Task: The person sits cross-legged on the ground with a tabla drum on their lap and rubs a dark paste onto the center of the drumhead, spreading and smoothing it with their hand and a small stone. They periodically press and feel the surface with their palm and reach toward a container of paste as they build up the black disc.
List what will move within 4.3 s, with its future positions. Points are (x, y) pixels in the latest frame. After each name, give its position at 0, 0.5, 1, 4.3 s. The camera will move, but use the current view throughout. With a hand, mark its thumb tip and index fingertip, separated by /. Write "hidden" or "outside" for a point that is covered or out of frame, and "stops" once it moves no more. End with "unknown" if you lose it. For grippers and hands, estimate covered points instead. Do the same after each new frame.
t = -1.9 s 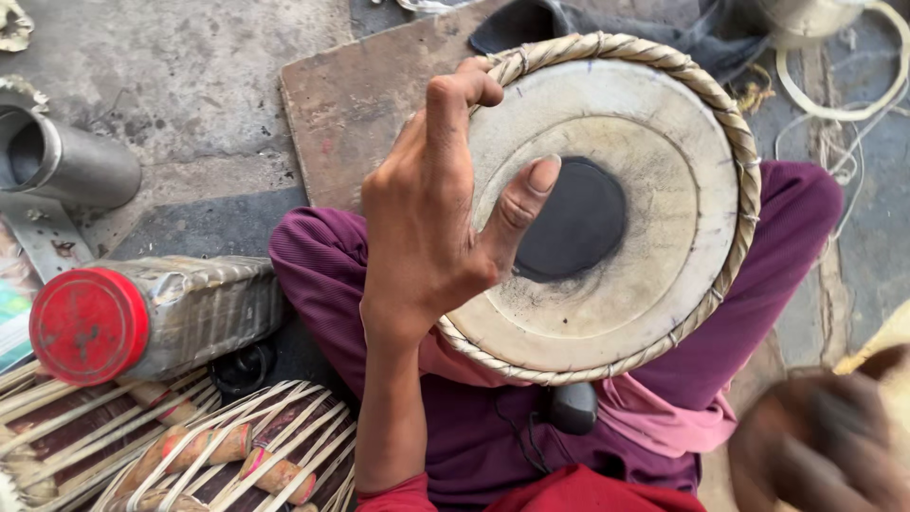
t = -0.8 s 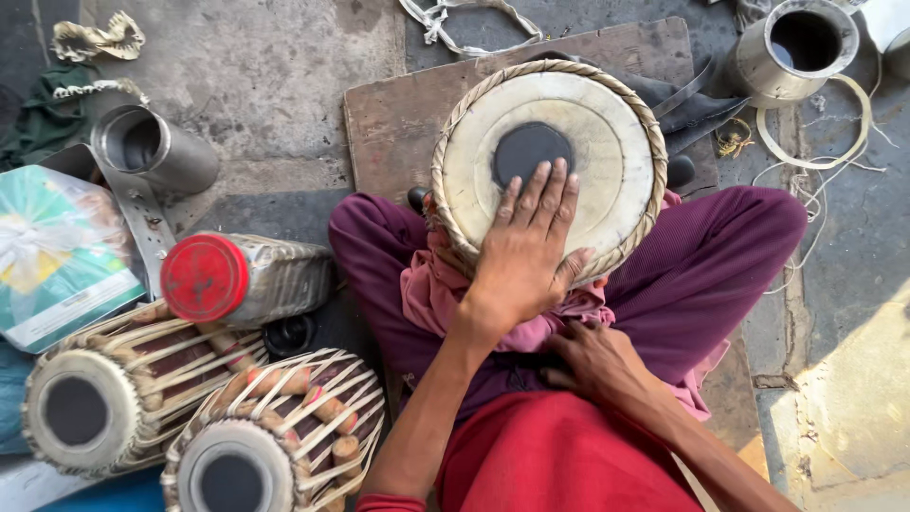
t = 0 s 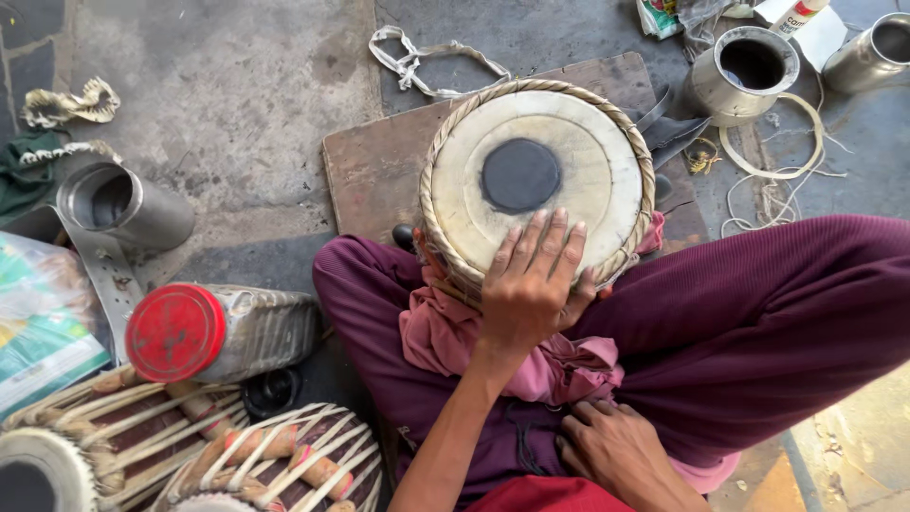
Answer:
tabla drum with cream head and braided rim: (537, 188) (547, 187) (547, 187) (617, 148)
large black polishing stone: hidden (591, 404) (600, 429) (616, 111)
left hand: (570, 285)/(563, 247) (535, 337)/(494, 299) (502, 324)/(474, 295) (585, 176)/(529, 136)
right hand: (564, 435)/(572, 422) (575, 440)/(572, 408) (586, 420)/(593, 394) (592, 91)/(599, 79)

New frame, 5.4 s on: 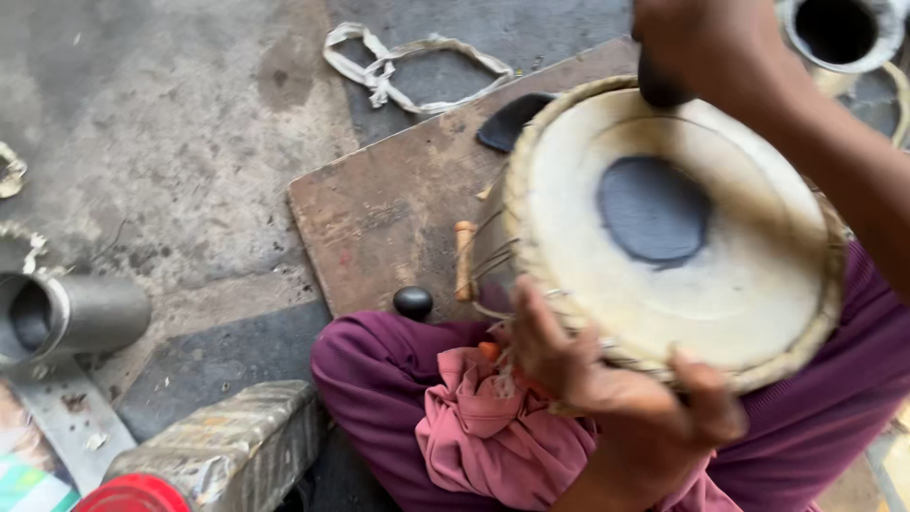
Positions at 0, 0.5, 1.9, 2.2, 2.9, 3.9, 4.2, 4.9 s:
tabla drum with cream head and braided rim: (668, 235) (671, 234) (667, 259) (649, 332) (604, 284) (539, 291) (541, 294) (547, 280)
large black polishing stone: (663, 77) (640, 160) (637, 130) (634, 181) hidden hidden hidden hidden
left hand: (693, 333)/(609, 301) (697, 346)/(620, 323) (675, 408)/(579, 400) (634, 426)/(542, 423) (506, 200)/(519, 198) (544, 205)/(554, 206) (522, 198)/(531, 199) (568, 179)/(575, 182)
right hand: (590, 72)/(603, 70) (579, 121)/(578, 102) (577, 130)/(621, 129) (592, 131)/(629, 121) (696, 150)/(656, 140) (737, 203)/(666, 167) (708, 224)/(652, 168) (721, 239)/(685, 195)

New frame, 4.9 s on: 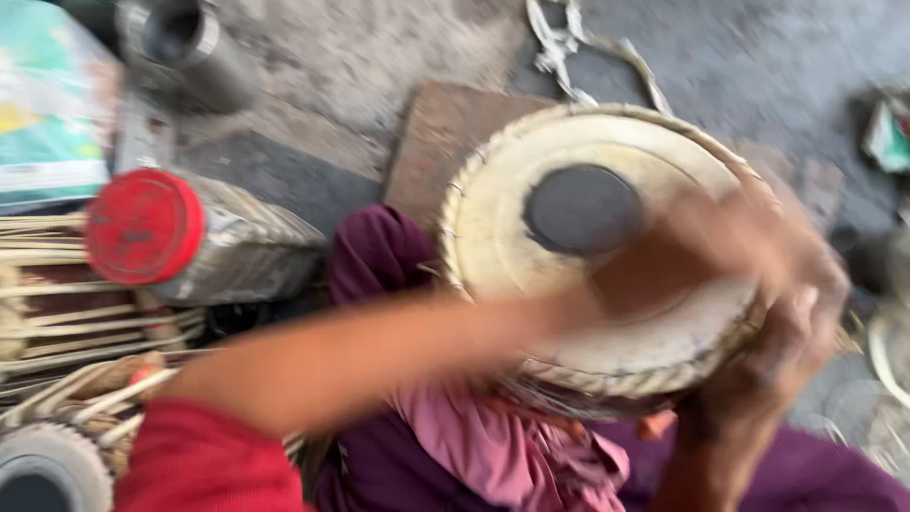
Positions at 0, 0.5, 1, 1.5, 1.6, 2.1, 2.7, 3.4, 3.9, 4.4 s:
tabla drum with cream head and braided rim: (609, 256) (594, 246) (610, 273) (613, 280) (605, 275) (598, 274) (599, 270) (609, 268) (595, 251) (632, 306)
left hand: (692, 183)/(696, 188) (689, 186)/(690, 191) (643, 124)/(646, 129) (629, 133)/(630, 139) (642, 161)/(641, 168) (564, 140)/(565, 147) (531, 145)/(530, 154) (638, 244)/(630, 250) (658, 162)/(650, 169) (621, 157)/(616, 167)
right hand: (792, 303)/(781, 261) (783, 290)/(763, 248) (781, 319)/(759, 292) (816, 351)/(775, 310) (812, 343)/(773, 310) (785, 333)/(756, 310) (780, 334)/(756, 314) (810, 350)/(784, 337) (808, 296)/(770, 286) (840, 379)/(799, 357)

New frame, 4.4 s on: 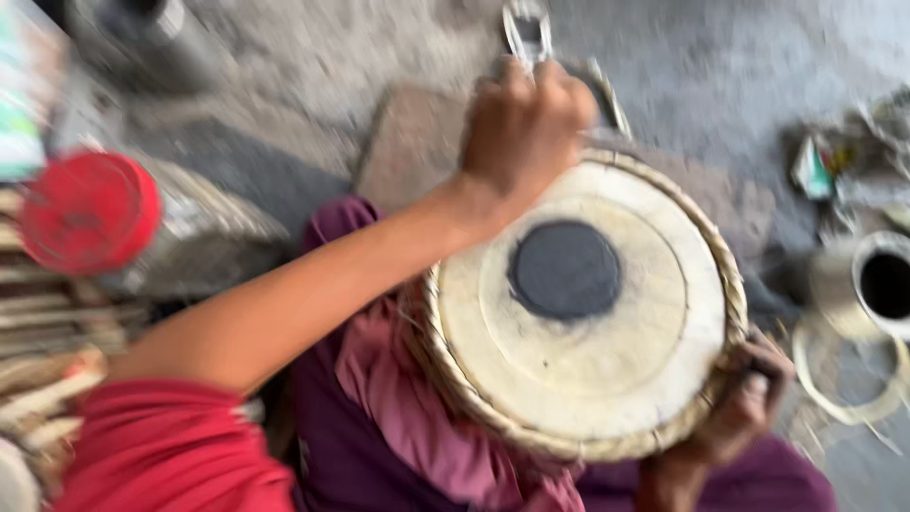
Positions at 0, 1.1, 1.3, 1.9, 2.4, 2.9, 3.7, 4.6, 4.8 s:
tabla drum with cream head and braided rim: (586, 302) (613, 331) (617, 331) (672, 337) (712, 317) (721, 336) (736, 328) (723, 303) (723, 300)
large black polishing stone: hidden (749, 413) (743, 411) (673, 298) (696, 276) (808, 234) (730, 305) (704, 283) (700, 290)
left hand: (581, 162)/(576, 171) (530, 379)/(498, 291) (526, 372)/(470, 270) (598, 385)/(565, 297) (656, 385)/(627, 304) (682, 402)/(643, 325) (698, 411)/(663, 329) (667, 374)/(619, 286) (656, 365)/(625, 282)
right hand: (760, 366)/(727, 348) (768, 349)/(850, 356) (875, 339)/(829, 313) (745, 188)/(734, 202) (686, 224)/(689, 216) (763, 194)/(768, 194) (730, 242)/(734, 248) (738, 225)/(745, 262) (766, 211)/(786, 249)

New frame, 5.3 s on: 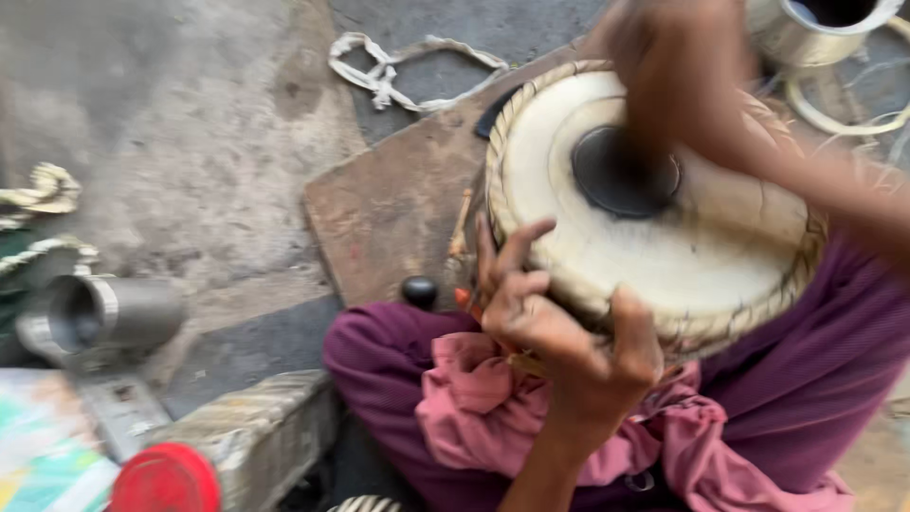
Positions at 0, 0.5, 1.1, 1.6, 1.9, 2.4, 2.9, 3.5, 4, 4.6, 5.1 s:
tabla drum with cream head and braided rim: (651, 210) (600, 279) (599, 278) (594, 281) (590, 279) (574, 284) (543, 287) (544, 285) (536, 253) (610, 242) (638, 261)
large black polishing stone: (647, 149) (634, 128) (537, 327) (603, 337) (644, 343) hidden hidden hidden hidden (484, 311) (660, 214)
left hand: (606, 299)/(543, 295) (548, 385)/(486, 350) (554, 296)/(538, 288) (650, 229)/(668, 203) (741, 292)/(757, 272) (568, 156)/(549, 138) (529, 149)/(499, 142) (543, 96)/(501, 109) (705, 288)/(626, 252) (456, 251)/(472, 245) (613, 256)/(564, 252)
right hand: (620, 61)/(640, 81) (600, 53)/(625, 88) (840, 56)/(791, 33) (699, 120)/(674, 117) (701, 109)/(678, 118) (716, 160)/(695, 138) (669, 145)/(638, 121) (786, 171)/(710, 114) (805, 151)/(715, 107) (879, 119)/(790, 117) (904, 131)/(828, 137)

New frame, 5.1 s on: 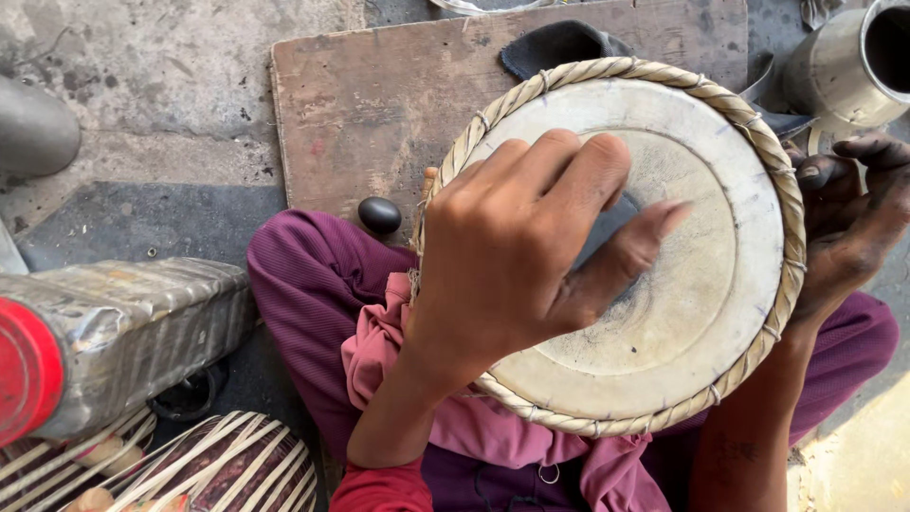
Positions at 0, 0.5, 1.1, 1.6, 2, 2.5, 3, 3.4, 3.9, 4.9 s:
tabla drum with cream head and braided rim: (611, 246) (620, 239) (610, 238) (602, 215) (587, 224) (588, 226) (584, 230) (575, 227) stops
large black polishing stone: (680, 194) (828, 162) (735, 289) (733, 268) (711, 261) (662, 214) (658, 231) (661, 231) (656, 233) (657, 238)
left hand: (644, 216)/(573, 199) (596, 177)/(563, 181) (600, 226)/(552, 113) (642, 321)/(634, 220) (573, 297)/(525, 200) (457, 253)/(464, 166) (500, 145)/(487, 51) (499, 155)/(481, 62) (505, 164)/(484, 59) (495, 168)/(479, 65)
right hand: outside/(840, 174) (892, 162)/(829, 141) (760, 200)/(798, 171) (788, 190)/(840, 155) (795, 185)/(803, 146) (700, 160)/(675, 140) (697, 146)/(656, 131) (706, 140)/(662, 131) (694, 149)/(656, 138) (687, 154)/(656, 143)

